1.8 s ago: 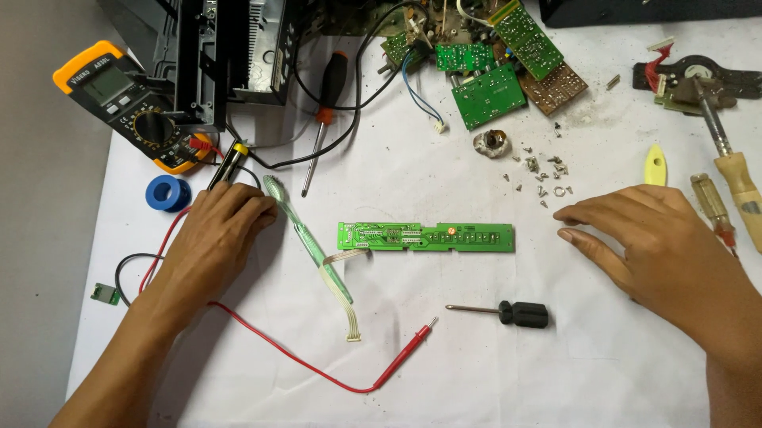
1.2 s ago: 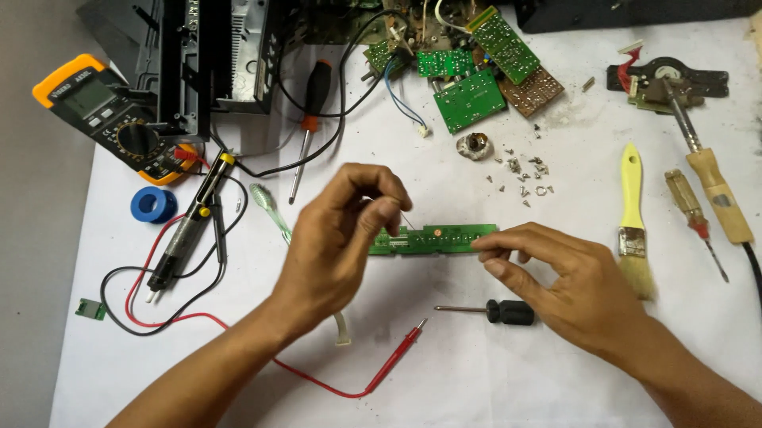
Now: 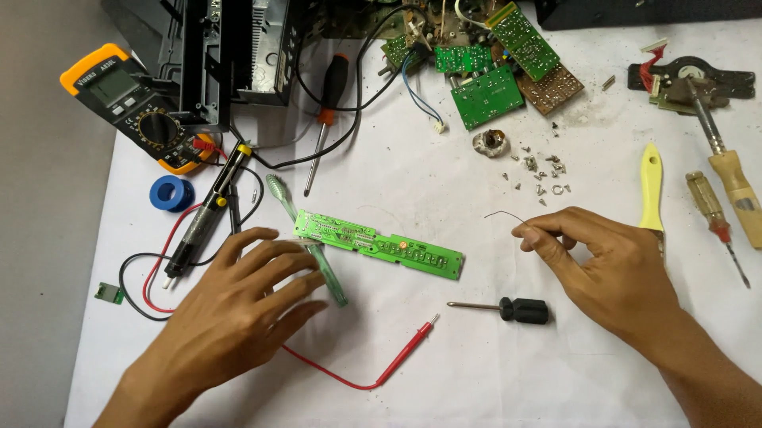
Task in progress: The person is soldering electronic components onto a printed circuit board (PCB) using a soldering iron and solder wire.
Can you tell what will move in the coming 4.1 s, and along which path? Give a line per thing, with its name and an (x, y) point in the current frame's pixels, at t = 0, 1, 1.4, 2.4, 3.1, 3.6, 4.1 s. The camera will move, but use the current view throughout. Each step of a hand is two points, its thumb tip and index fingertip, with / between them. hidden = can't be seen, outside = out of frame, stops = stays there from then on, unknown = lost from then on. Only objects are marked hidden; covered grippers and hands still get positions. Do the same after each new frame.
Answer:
translucent green toothbrush: (308, 243) (308, 243) (260, 239) (245, 239) stops
thin piece of solder wire: (519, 219) (534, 208) (522, 214) (482, 255) (419, 215) (376, 190) (466, 287)
wooden-handled soldering iron: (724, 159) (724, 159) (724, 159) (724, 159) (724, 159) (724, 159) (746, 160)
left hand: (326, 303)/(322, 281) (359, 200)/(354, 198) (279, 250)/(268, 247) (458, 254)/(466, 247) (402, 222)/(407, 212) (369, 199)/(366, 190) (458, 281)/(461, 281)
right hand: (528, 233)/(523, 237) (547, 223)/(545, 222) (535, 227)/(535, 224) (510, 252)/(504, 246) (699, 190)/(706, 172) outside outside

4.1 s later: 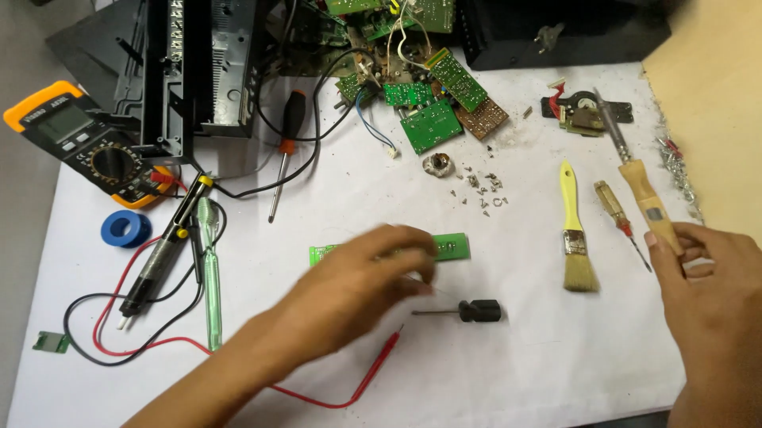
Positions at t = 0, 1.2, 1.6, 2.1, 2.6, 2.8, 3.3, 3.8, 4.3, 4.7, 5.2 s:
thin piece of solder wire: (431, 289) hidden hidden hidden (355, 185) (357, 187) (357, 186) (397, 164) (401, 171) (404, 177) (422, 217)
wooden-handled soldering iron: (633, 170) (563, 255) (600, 238) (631, 165) (654, 113) (615, 128) (558, 154) (552, 157) (580, 152) (576, 148) (572, 157)
left hand: (424, 285)/(427, 283) (591, 358)/(608, 362) (531, 383)/(553, 378) (351, 241)/(348, 237) (349, 191)/(345, 186) (350, 192)/(348, 187) (352, 190)/(345, 184) (390, 166)/(388, 165) (418, 183)/(426, 169) (394, 180)/(393, 174) (414, 216)/(413, 216)
right hand: (657, 236)/(679, 222) (630, 326)/(606, 281) (689, 279)/(649, 262) unknown

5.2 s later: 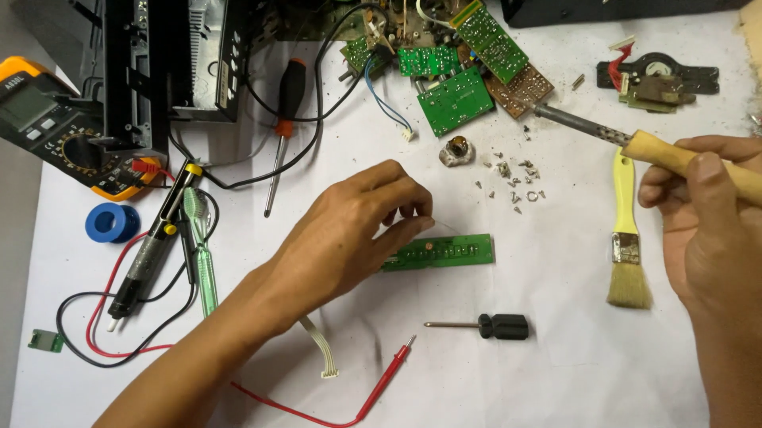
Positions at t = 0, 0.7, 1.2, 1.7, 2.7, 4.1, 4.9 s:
thin piece of solder wire: (436, 221) (459, 248) (452, 250) stops
wooden-handled soldering iron: (641, 146) (644, 253) (618, 299) (605, 298) (598, 298) stops
left hand: (426, 221)/(425, 219) (448, 255)/(446, 252) stops
right hand: (703, 155)/(692, 148) (705, 272)/(689, 265) (672, 319)/(672, 310) (656, 309)/(665, 310) (648, 310)/(662, 307) stops

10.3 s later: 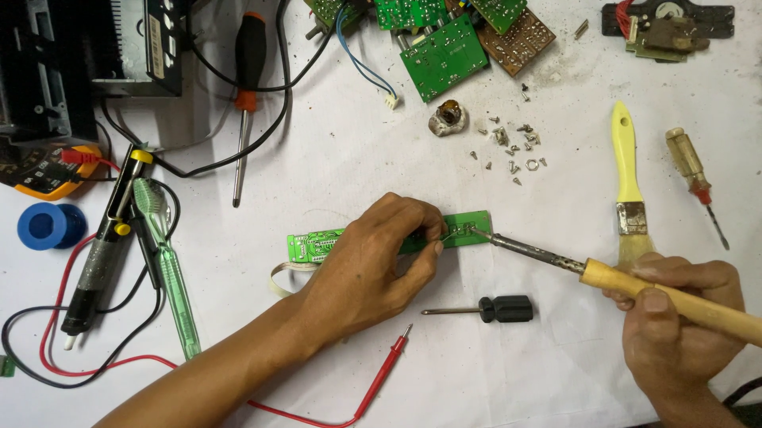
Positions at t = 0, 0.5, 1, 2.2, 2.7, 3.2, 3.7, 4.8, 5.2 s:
thin piece of solder wire: (445, 239) (445, 239) (446, 239) (445, 233) (445, 220) (376, 239) (359, 241) (358, 251) (358, 254)
wooden-handled soldering iron: (595, 272) (595, 272) (595, 272) (695, 242) (670, 232) (646, 221) (623, 211) (594, 233) (594, 231)
left hand: (434, 248)/(436, 245) (433, 248)/(437, 245) (433, 248)/(435, 245) (436, 242)/(434, 242) (426, 230)/(422, 233) (364, 244)/(363, 235) (349, 257)/(359, 238) (344, 267)/(358, 249) (343, 271)/(354, 255)
right hand: (648, 290)/(658, 277) (649, 289)/(660, 280) (648, 290)/(662, 279) outside/(739, 258) unknown

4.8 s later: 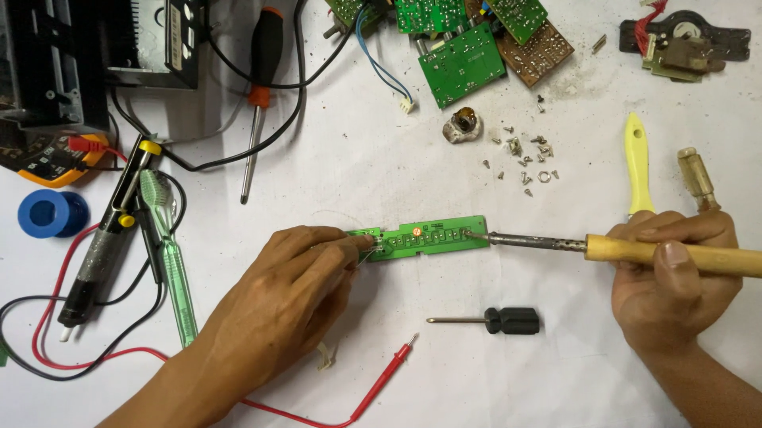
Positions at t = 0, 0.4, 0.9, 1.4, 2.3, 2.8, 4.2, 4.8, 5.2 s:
wooden-handled soldering iron: (599, 248) (599, 247) (599, 246) (599, 246) (599, 246) (599, 247) (615, 241) (606, 245) (605, 245)
right hand: (665, 242)/(662, 244) (664, 243)/(662, 244) (664, 241)/(660, 243) (663, 242)/(662, 244) (664, 242)/(660, 243) (662, 241)/(661, 243) (687, 235)/(679, 237) (675, 240)/(671, 241) (671, 241)/(670, 241)

